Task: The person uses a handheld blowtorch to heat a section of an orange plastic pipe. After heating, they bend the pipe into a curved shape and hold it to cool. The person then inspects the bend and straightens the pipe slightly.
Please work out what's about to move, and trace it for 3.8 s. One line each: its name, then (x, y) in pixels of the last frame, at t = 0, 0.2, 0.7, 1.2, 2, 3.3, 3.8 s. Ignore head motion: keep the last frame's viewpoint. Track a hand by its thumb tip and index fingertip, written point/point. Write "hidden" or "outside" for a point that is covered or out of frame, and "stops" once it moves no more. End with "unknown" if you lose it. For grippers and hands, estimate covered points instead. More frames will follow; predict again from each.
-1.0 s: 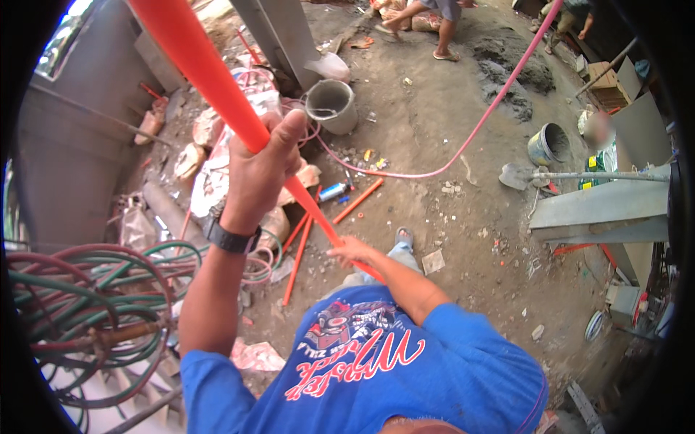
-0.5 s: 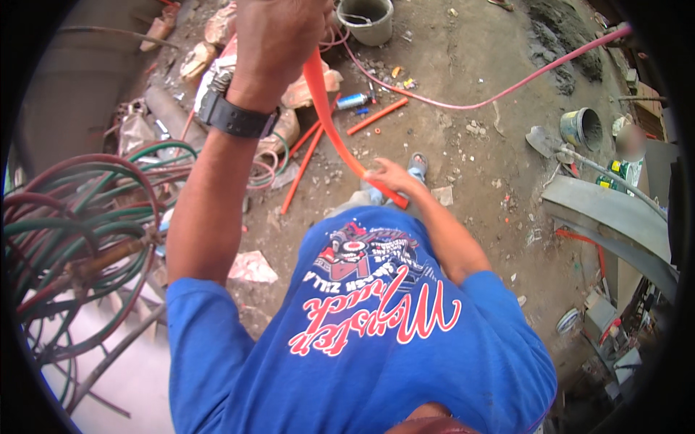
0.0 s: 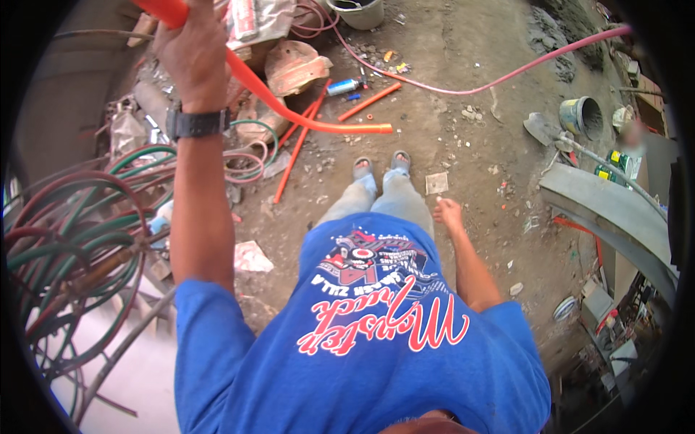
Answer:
long bent orange plastic pipe: (250, 82) (277, 81) (300, 113) (282, 94) (290, 110) (305, 90) (350, 5)
blowtorch with blue and white gas canister: (344, 87) (344, 87) (344, 87) (344, 87) (344, 87) (369, 96) (484, 120)
left hand: outside outside/(214, 9) outside/(254, 42) (183, 56)/(205, 89) (235, 91)/(244, 102) (247, 82)/(256, 95) outside/(299, 11)
right hand: (438, 195)/(436, 200) (430, 182)/(426, 187) (423, 134)/(414, 139) (427, 185)/(426, 187) (360, 108)/(358, 105) (381, 118)/(389, 108) (476, 148)/(491, 145)

